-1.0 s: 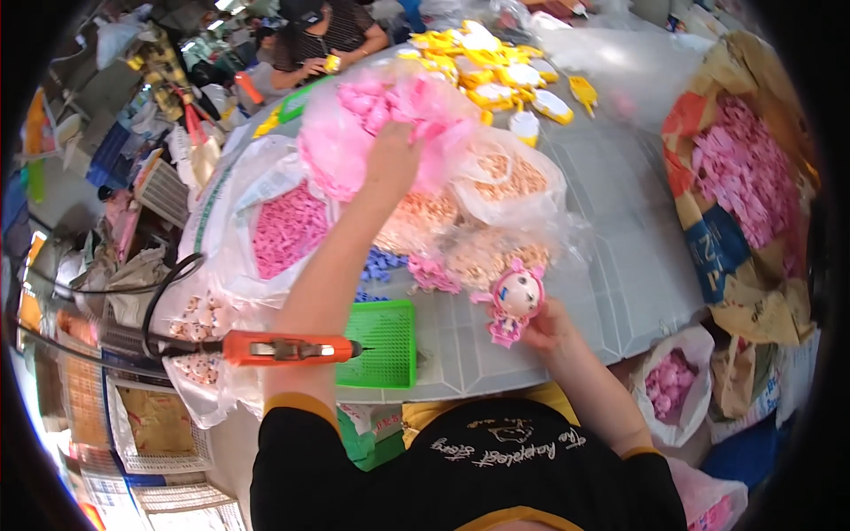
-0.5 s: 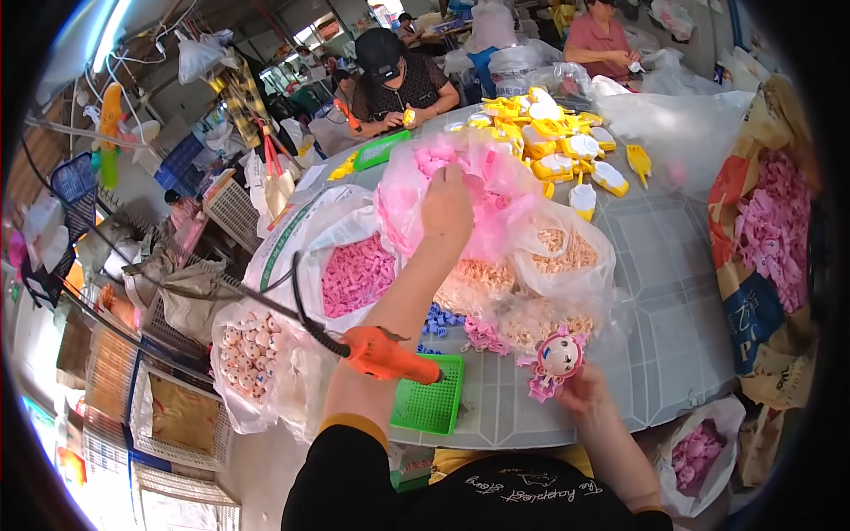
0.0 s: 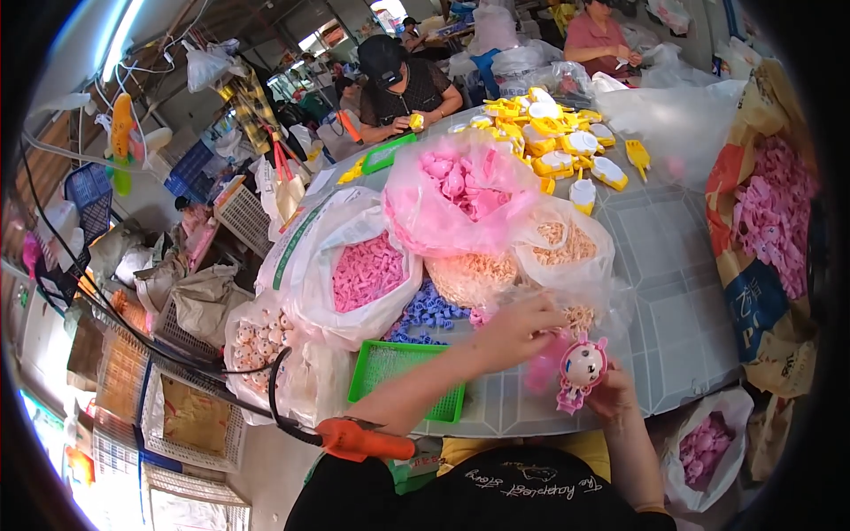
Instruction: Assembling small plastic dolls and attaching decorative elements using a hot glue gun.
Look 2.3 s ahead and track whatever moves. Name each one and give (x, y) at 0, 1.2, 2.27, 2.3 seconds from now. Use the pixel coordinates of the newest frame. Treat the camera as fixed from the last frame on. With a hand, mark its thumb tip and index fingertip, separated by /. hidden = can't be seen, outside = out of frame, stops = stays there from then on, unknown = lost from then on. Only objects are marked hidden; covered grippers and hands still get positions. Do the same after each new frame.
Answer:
pink doll with white face: (580, 373) (613, 362) (605, 338) (605, 339)
pink plastic doll back shell: (543, 366) (585, 337) (586, 323) (586, 324)
left hand: (549, 334)/(564, 313) (572, 354)/(575, 347) (573, 361)/(573, 336) (573, 362)/(572, 336)
right hand: (605, 375)/(575, 342) (641, 365)/(610, 334) (618, 348)/(615, 314) (617, 349)/(614, 314)

